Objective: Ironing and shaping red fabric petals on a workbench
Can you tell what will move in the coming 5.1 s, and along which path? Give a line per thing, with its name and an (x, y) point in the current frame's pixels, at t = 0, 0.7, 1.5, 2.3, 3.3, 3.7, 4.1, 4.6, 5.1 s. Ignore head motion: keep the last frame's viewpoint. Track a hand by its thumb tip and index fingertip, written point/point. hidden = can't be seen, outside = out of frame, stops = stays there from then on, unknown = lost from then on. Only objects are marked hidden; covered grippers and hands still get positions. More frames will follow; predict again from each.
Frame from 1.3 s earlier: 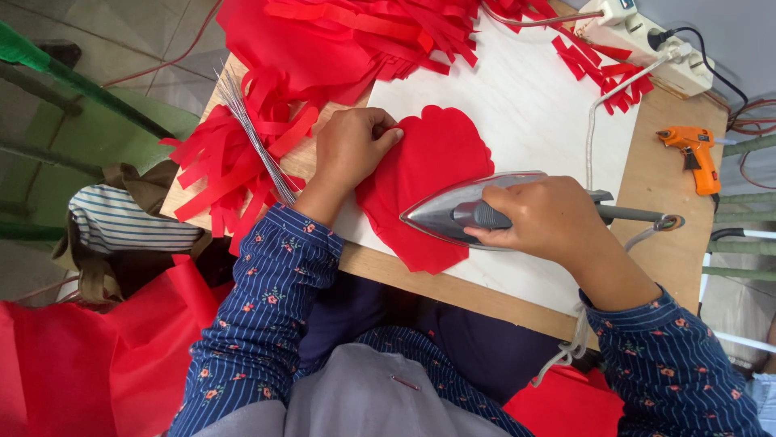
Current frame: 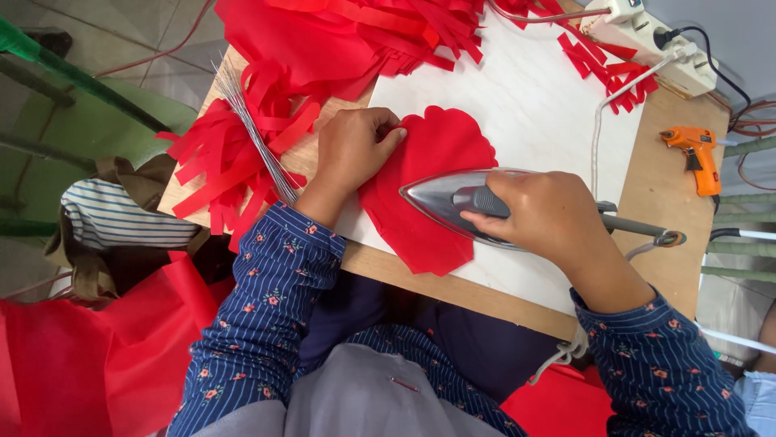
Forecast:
grey clothes iron: (500, 209) (505, 227) (507, 196) (562, 175) (595, 183) stops
red scalloped fabric petal: (422, 180) (422, 180) (422, 180) (436, 189) (450, 188) (544, 182) (487, 243) (415, 205) (430, 220)
stack of red fabric petals: hidden hidden hidden (473, 228) (496, 273) (454, 234) (457, 196) stops
left hand: (397, 132)/(398, 129) (397, 133)/(397, 129) (395, 165)/(391, 117) (412, 140)/(414, 134) (414, 193)/(399, 168) (385, 172)/(387, 148) (359, 197)/(373, 128) (377, 159)/(383, 143) (403, 225)/(418, 180)
right hand: (473, 215)/(496, 191) (484, 251)/(503, 224) (493, 172)/(529, 166) (553, 134)/(592, 140) (503, 182)/(519, 170) (593, 203)/(606, 185) (578, 213)/(566, 187) (457, 162)/(450, 146) (455, 210)/(492, 135)

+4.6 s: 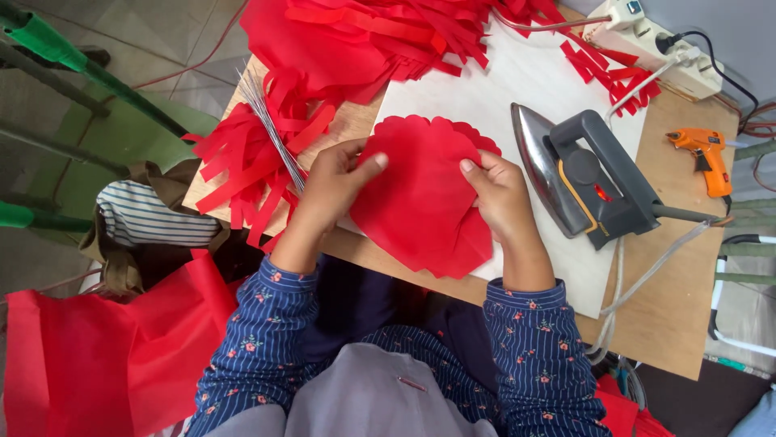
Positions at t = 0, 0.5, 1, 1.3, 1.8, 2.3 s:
red scalloped fabric petal: (422, 200) (434, 209) (405, 208) (421, 206) (754, 355) (685, 262)
left hand: (387, 157)/(392, 143) (410, 215)/(424, 172) (369, 211)/(358, 185) (391, 233)/(380, 188) (448, 292)/(472, 236) (405, 239)/(419, 203)
right hand: (463, 162)/(456, 147) (460, 204)/(495, 133) (435, 204)/(452, 179) (446, 210)/(470, 177) outside (704, 269)/(753, 257)

